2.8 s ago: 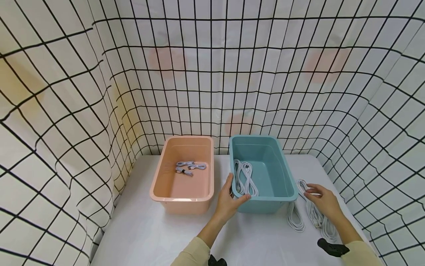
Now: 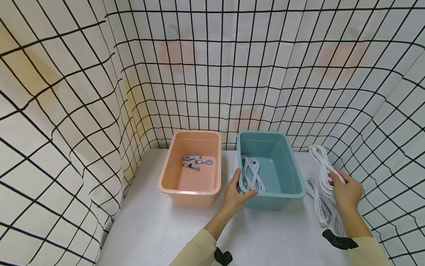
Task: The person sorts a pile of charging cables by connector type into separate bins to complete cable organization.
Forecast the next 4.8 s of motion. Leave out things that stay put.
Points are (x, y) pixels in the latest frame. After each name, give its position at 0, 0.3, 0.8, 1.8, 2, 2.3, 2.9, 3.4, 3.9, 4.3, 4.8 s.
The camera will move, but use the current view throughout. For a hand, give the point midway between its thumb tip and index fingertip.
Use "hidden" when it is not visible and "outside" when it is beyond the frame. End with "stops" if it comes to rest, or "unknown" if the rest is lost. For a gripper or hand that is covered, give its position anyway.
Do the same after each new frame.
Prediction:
coiled white charging cable: (324, 170) (318, 162) (300, 158) (277, 148) (261, 175) stops
right hand: (335, 171) (328, 162) (310, 156) (287, 146) (284, 146) (285, 150) (292, 154) (303, 159) (318, 168) (328, 177) (336, 194)

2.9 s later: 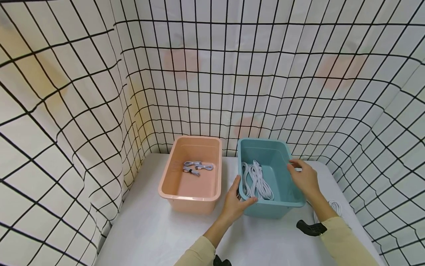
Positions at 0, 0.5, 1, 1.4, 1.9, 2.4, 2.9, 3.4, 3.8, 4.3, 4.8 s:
coiled white charging cable: (335, 214) (335, 214) (335, 214) (335, 214) (335, 214) (335, 214) (336, 224) (335, 221) (335, 215) (338, 204) (333, 188)
right hand: (292, 161) (303, 167) (318, 176) (328, 185) (336, 203) (342, 212) (337, 221) (339, 221) (339, 217) (341, 206) (334, 189)

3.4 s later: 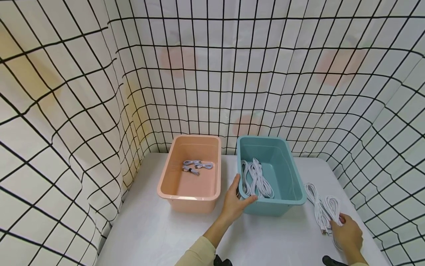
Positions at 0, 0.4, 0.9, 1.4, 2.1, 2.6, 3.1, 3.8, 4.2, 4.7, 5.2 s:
coiled white charging cable: (335, 220) (335, 214) (338, 203) (333, 187) (310, 162) (297, 158) (281, 165) (268, 181) stops
right hand: (339, 218) (340, 215) (342, 203) (335, 186) (313, 160) (301, 156) (294, 149) (297, 153) (304, 158) (319, 172) (327, 194)

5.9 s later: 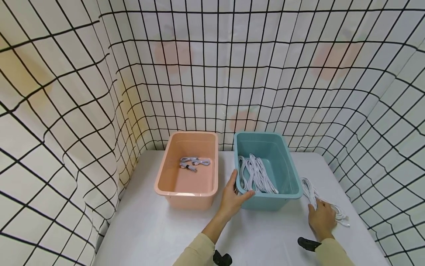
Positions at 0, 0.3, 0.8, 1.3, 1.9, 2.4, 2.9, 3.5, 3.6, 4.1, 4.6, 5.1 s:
coiled white charging cable: (313, 199) (315, 199) (315, 194) (316, 175) (315, 162) (301, 154) (287, 148) (265, 175) stops
right hand: (317, 201) (319, 200) (320, 196) (323, 179) (321, 167) (308, 159) (295, 155) (298, 149) (298, 150) (303, 153) (317, 167) (323, 174)

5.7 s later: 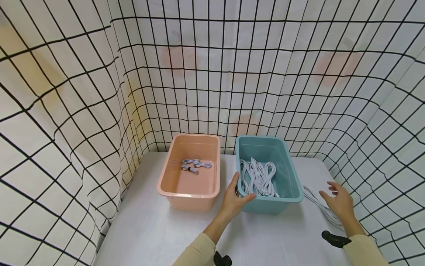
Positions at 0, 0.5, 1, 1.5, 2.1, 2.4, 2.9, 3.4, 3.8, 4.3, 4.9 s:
narrow white charging cable bundle: (323, 207) (321, 207) (321, 206) (325, 201) (330, 189) (331, 184) (332, 177) (327, 169) (314, 159) (291, 154) hidden
right hand: (327, 187) (326, 209) (327, 209) (332, 203) (336, 191) (340, 187) (339, 180) (336, 174) (322, 163) (298, 156) unknown

